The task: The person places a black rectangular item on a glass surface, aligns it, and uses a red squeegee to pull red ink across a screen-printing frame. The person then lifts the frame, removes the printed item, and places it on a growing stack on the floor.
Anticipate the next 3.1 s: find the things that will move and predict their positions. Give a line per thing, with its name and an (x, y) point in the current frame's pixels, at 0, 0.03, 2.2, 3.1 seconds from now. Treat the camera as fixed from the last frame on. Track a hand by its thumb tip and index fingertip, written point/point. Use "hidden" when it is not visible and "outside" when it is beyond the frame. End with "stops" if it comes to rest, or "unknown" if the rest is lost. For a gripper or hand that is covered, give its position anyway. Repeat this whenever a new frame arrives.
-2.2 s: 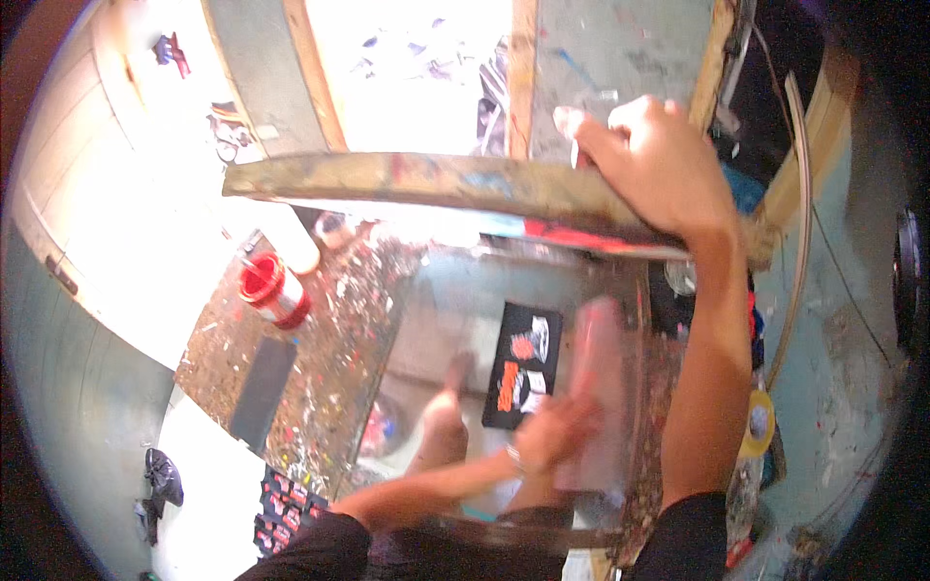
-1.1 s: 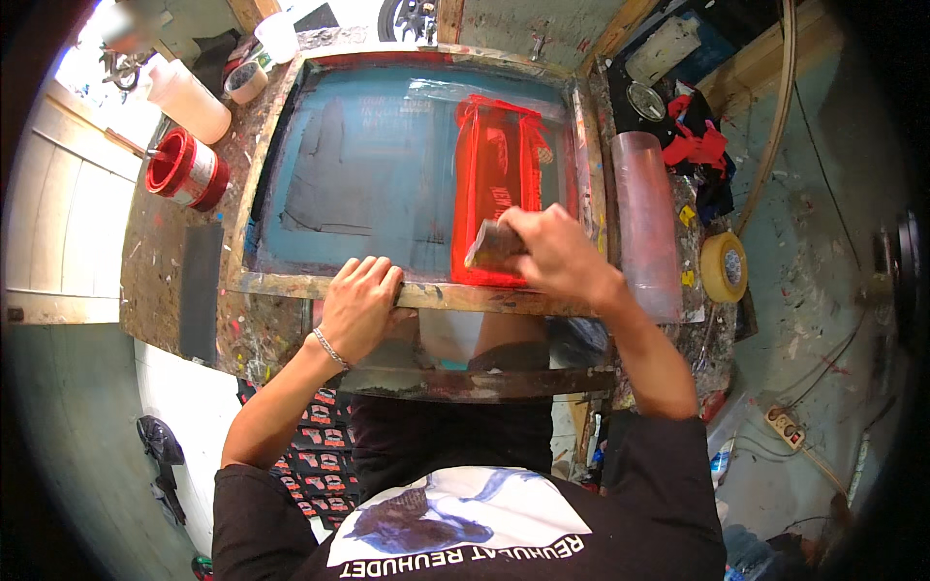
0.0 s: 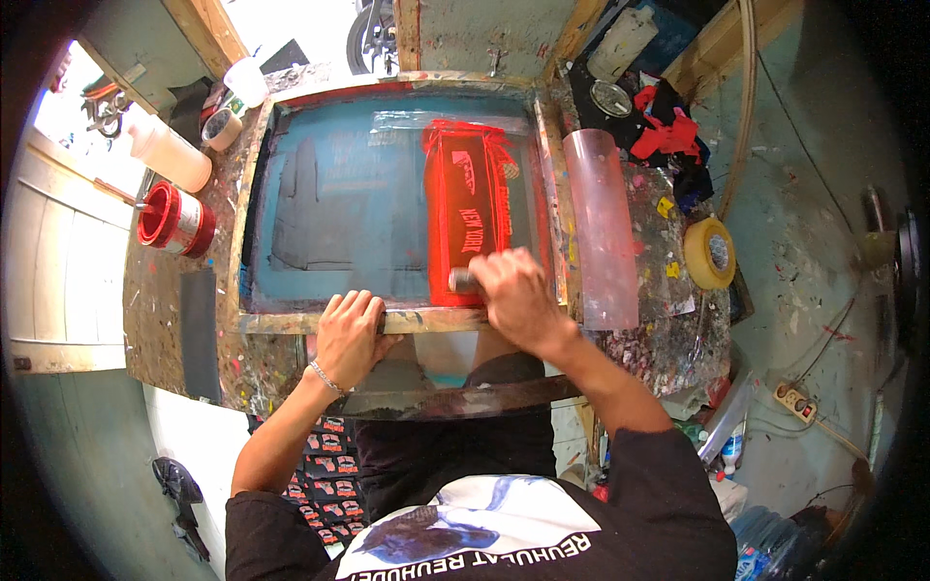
wooden screen-printing frame: (400, 200) (400, 200) outside (448, 30)
left hand: (394, 341)/(378, 313) (395, 339)/(378, 311) (331, 495)/(330, 491) (298, 391)/(289, 380)
right hand: (485, 279)/(480, 275) (486, 285)/(481, 280) outside outside

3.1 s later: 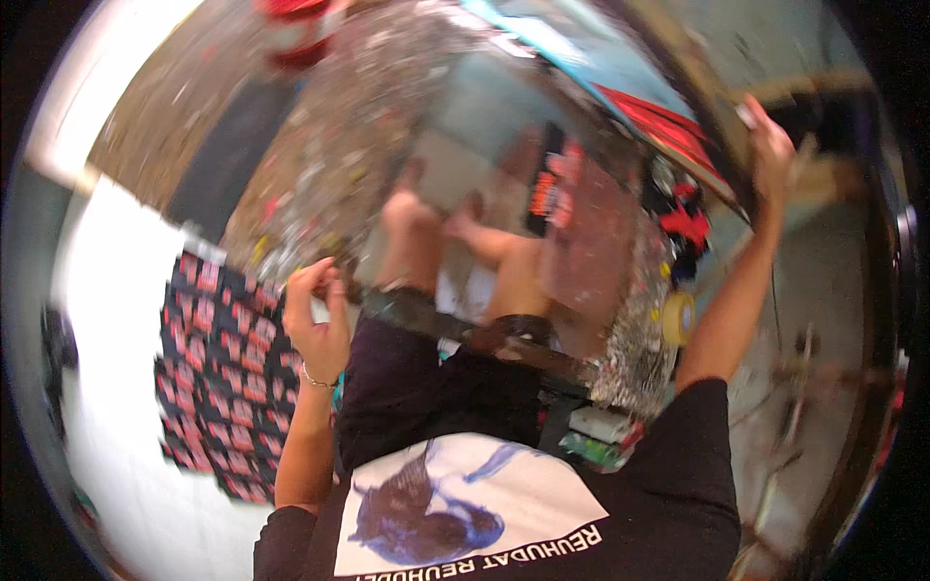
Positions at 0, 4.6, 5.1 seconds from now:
left hand: (331, 278)/(328, 260) (498, 230)/(517, 188) (500, 229)/(521, 186)

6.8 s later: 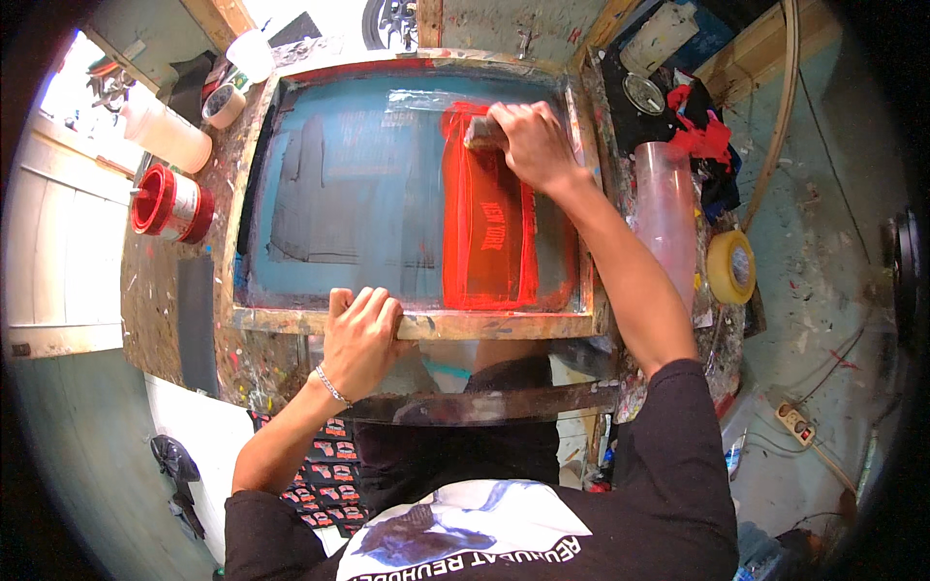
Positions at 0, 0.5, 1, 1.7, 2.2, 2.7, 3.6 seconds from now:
wooden screen-printing frame: (414, 192) (416, 197) (417, 194) (391, 87) (446, 19) outside outside
small wooden squeegee: (494, 134) (486, 156) (494, 299) hidden hidden hidden hidden
black printed fabric panel: hidden hidden hidden (458, 246) (402, 394) (319, 462) hidden
left hand: (410, 346)/(395, 317) (407, 349)/(394, 321) (409, 337)/(392, 305) (453, 353)/(437, 303) (376, 442)/(385, 456) (338, 492)/(341, 495) (341, 474)/(341, 474)
right hand: (512, 133)/(497, 120) (506, 161)/(493, 151) (499, 315)/(505, 294) outside/(585, 44) unknown

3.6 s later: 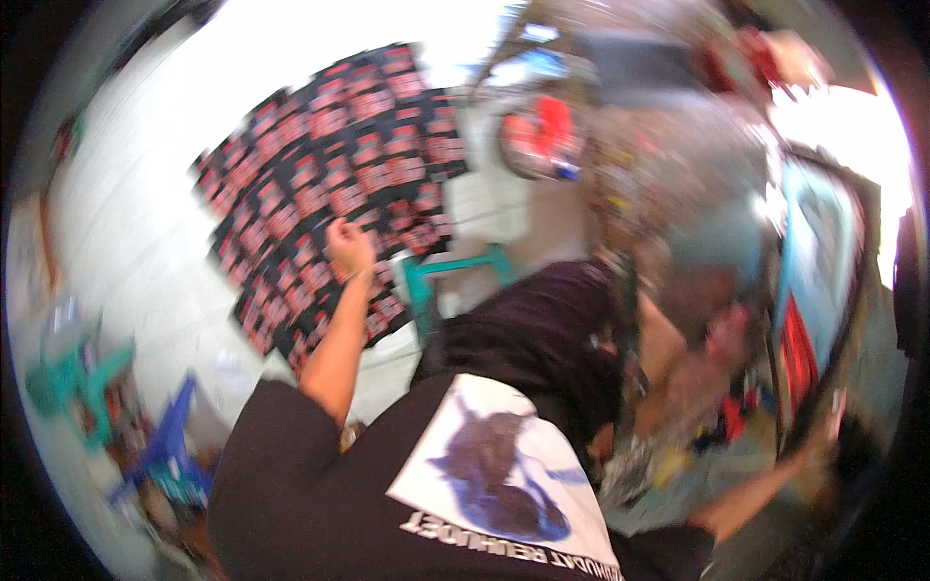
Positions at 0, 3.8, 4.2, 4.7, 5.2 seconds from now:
wooden screen-printing frame: (817, 298) (832, 369) (782, 343) (738, 292) (733, 286)
small wooden squeegee: hidden hidden (752, 399) (705, 355) (751, 312)
left hand: (354, 221)/(347, 219) (702, 400)/(715, 392) (728, 319)/(756, 316) (664, 316)/(688, 304) (658, 315)/(683, 303)
right hand: (836, 419)/(843, 401) (856, 418)/(849, 405) (750, 388)/(758, 397) (702, 370)/(712, 357) (754, 323)/(761, 310)

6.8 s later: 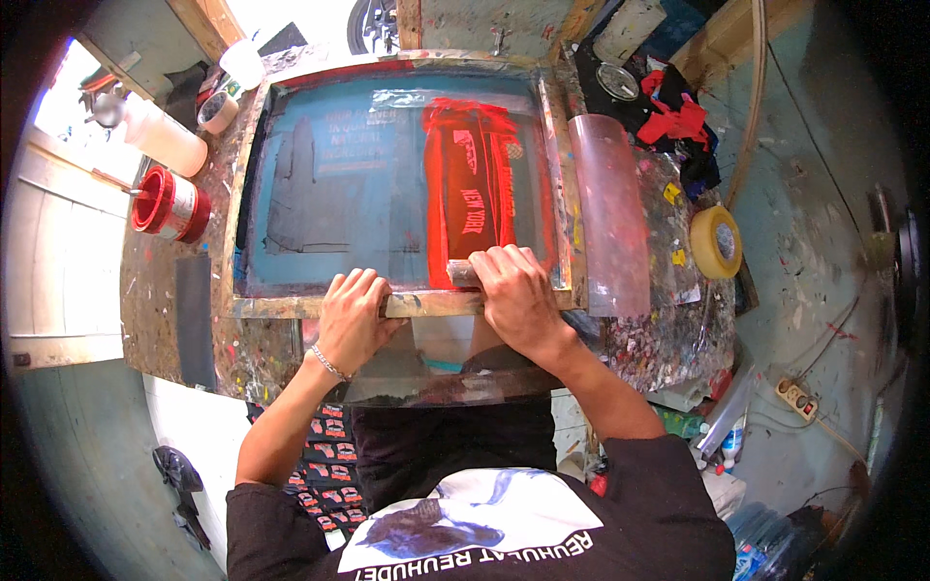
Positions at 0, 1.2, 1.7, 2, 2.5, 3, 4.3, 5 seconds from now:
wooden screen-printing frame: (403, 182) (506, 56) (461, 22) (447, 12) (431, 3) (422, 7) hidden hidden
black printed fabric panel: hidden (402, 293) (366, 378) (309, 475) (347, 499) (340, 496) hidden hidden
left hand: (400, 324)/(386, 294) (385, 401)/(370, 365) (341, 445)/(350, 458) (331, 510)/(331, 512) (369, 508)/(369, 505) (390, 510)/(397, 503) (439, 253)/(440, 190) (433, 254)/(432, 193)
right hand: (484, 273)/(478, 267) outside unknown

